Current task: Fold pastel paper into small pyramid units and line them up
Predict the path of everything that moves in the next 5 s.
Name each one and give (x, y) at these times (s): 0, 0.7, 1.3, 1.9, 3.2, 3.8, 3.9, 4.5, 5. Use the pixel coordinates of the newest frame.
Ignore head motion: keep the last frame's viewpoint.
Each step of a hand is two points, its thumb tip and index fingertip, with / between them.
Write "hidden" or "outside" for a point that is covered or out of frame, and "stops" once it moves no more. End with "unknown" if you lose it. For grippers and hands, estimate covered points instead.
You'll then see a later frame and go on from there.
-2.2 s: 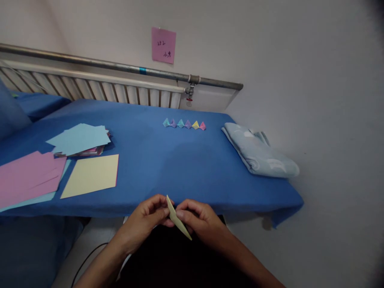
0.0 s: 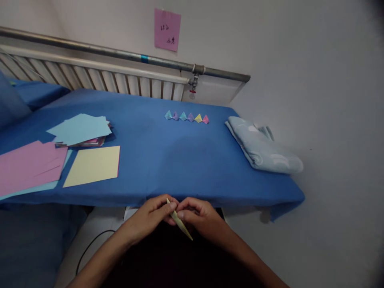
small folded yellow paper: (178, 221) (181, 223) (181, 192) (182, 176) (183, 175) (181, 180) (178, 179) (177, 190) (178, 192)
left hand: (179, 203)/(181, 211) (180, 212)/(186, 215) (181, 194)/(186, 188) (179, 176)/(182, 176) (179, 175)/(180, 174) (177, 177)/(174, 176) (176, 177)/(171, 174) (175, 180)/(178, 179) (172, 182)/(176, 188)
right hand: (178, 213)/(177, 215) (183, 214)/(178, 217) (184, 193)/(180, 199) (188, 178)/(183, 181) (186, 174)/(182, 170) (187, 180)/(183, 174) (188, 181)/(184, 172) (182, 181)/(179, 184) (180, 182)/(179, 190)

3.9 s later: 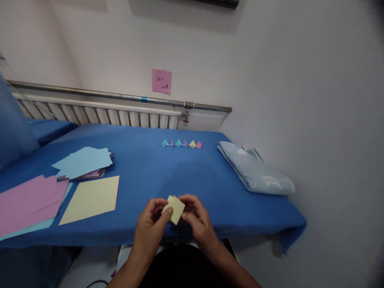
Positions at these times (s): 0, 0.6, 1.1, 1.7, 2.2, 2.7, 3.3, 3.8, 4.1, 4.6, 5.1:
small folded yellow paper: (175, 209) (173, 221) (174, 223) (169, 222) (168, 219) (166, 218) (166, 220) (166, 222) (165, 220) (170, 220) (169, 223)
left hand: (172, 206)/(168, 204) (170, 210)/(174, 209) (168, 213)/(172, 219) (164, 210)/(165, 219) (163, 205)/(161, 219) (163, 206)/(160, 218) (168, 212)/(167, 220) (162, 208)/(158, 223) (162, 207)/(160, 219) (168, 220)/(168, 230) (167, 223)/(170, 227)
right hand: (184, 210)/(180, 200) (178, 210)/(175, 214) (176, 212)/(175, 220) (171, 223)/(169, 224) (171, 226)/(173, 236) (169, 226)/(174, 236) (168, 225)/(169, 234) (167, 227)/(170, 238) (167, 226)/(170, 238) (169, 226)/(167, 226) (168, 232)/(166, 233)

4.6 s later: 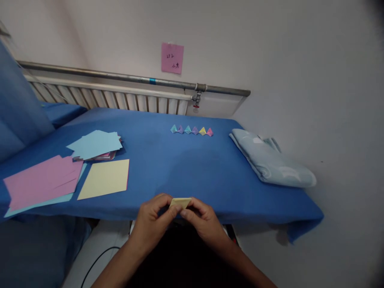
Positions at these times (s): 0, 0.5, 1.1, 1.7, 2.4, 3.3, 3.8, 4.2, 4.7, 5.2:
small folded yellow paper: (181, 204) (180, 206) (174, 212) (179, 209) (179, 210) (174, 211) (176, 197) (178, 195) stops
left hand: (180, 204)/(179, 213) (179, 206)/(181, 210) (174, 209)/(175, 218) (172, 210)/(174, 220) (171, 213)/(175, 221) (174, 194)/(172, 204) (178, 184)/(174, 190) (172, 197)/(181, 194) (174, 201)/(179, 195) (174, 200)/(178, 194)
right hand: (180, 209)/(177, 209) (180, 215)/(177, 215) (181, 205)/(178, 204) (184, 204)/(180, 211) (184, 204)/(181, 213) (182, 207)/(181, 198) (183, 197)/(176, 195) (183, 201)/(177, 194) (186, 202)/(181, 195) (185, 201)/(181, 195)

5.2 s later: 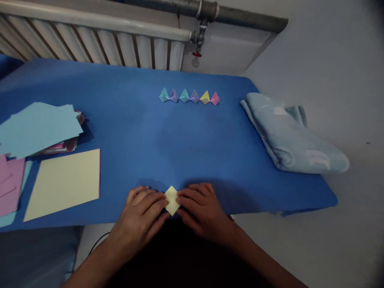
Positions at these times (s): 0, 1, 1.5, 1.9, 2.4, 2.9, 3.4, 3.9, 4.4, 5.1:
small folded yellow paper: (172, 201) (172, 199) (173, 199) (172, 200) (172, 200) (173, 200) (173, 201) (173, 200) (173, 201) (174, 193)
left hand: (165, 209)/(170, 202) (165, 196)/(164, 198) (166, 194)/(163, 196) (166, 194)/(163, 197) (166, 193)/(162, 196) (166, 192)/(162, 197) (163, 195)/(163, 193) (161, 209)/(177, 198) (159, 212)/(170, 202) (172, 193)/(168, 194)
right hand: (180, 210)/(175, 201) (184, 196)/(181, 199) (184, 194)/(182, 199) (183, 195)/(182, 199) (183, 195)/(182, 199) (184, 194)/(183, 199) (184, 195)/(185, 194) (179, 196)/(184, 195) (186, 196)/(186, 193) (199, 194)/(199, 188)

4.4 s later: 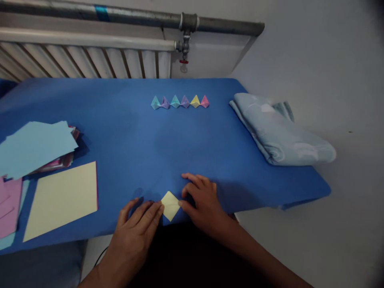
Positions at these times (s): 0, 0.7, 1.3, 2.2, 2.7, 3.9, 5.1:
small folded yellow paper: (170, 206) (170, 198) (171, 190) (169, 203) (168, 200) stops
left hand: (157, 218)/(168, 207) (168, 198)/(165, 200) (169, 194)/(171, 187) (160, 212)/(167, 208) (159, 210)/(164, 206) (164, 201)/(163, 206) (161, 204)/(167, 202)
right hand: (183, 200)/(183, 197) (194, 196)/(194, 190) (176, 192)/(174, 195) (179, 208)/(172, 204) (178, 202)/(173, 202) (179, 197)/(179, 200) (178, 199)/(174, 197)

